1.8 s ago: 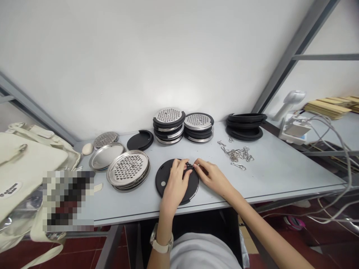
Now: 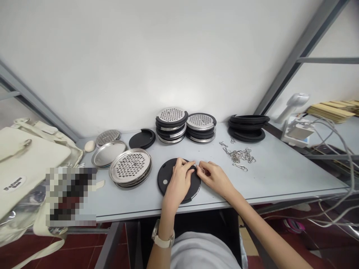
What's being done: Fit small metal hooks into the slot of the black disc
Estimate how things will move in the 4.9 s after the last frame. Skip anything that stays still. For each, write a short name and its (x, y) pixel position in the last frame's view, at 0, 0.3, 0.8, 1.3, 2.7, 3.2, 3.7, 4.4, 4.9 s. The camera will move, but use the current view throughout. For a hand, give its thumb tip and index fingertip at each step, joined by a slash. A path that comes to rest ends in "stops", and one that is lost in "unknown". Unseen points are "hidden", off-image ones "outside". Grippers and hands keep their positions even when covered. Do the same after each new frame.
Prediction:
left hand: (191, 170)/(198, 163) (189, 166)/(195, 161) (191, 168)/(195, 159) (190, 168)/(196, 162) (187, 165)/(192, 169) (188, 164)/(192, 167) (193, 162)/(193, 166) (194, 164)/(191, 165) (192, 169)/(191, 164)

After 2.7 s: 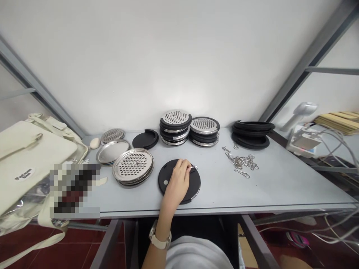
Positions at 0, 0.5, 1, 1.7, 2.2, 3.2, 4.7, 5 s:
left hand: (188, 168)/(193, 172) (189, 167)/(193, 171) (195, 166)/(194, 170) (195, 167)/(192, 168) (194, 172)/(192, 167) stops

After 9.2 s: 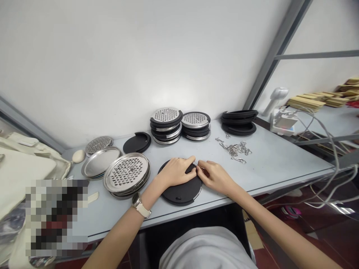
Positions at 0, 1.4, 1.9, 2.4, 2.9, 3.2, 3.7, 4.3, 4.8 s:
small metal hook: (196, 165) (197, 165) (196, 165) (197, 164) (199, 162) (199, 157) (195, 164) stops
right hand: (199, 169)/(204, 175) (199, 168)/(201, 174) (198, 168)/(201, 174) (199, 166)/(202, 173) (203, 162)/(208, 170) (206, 158)/(203, 162) (198, 166)/(198, 170) (198, 167)/(200, 173) (198, 168)/(201, 173)

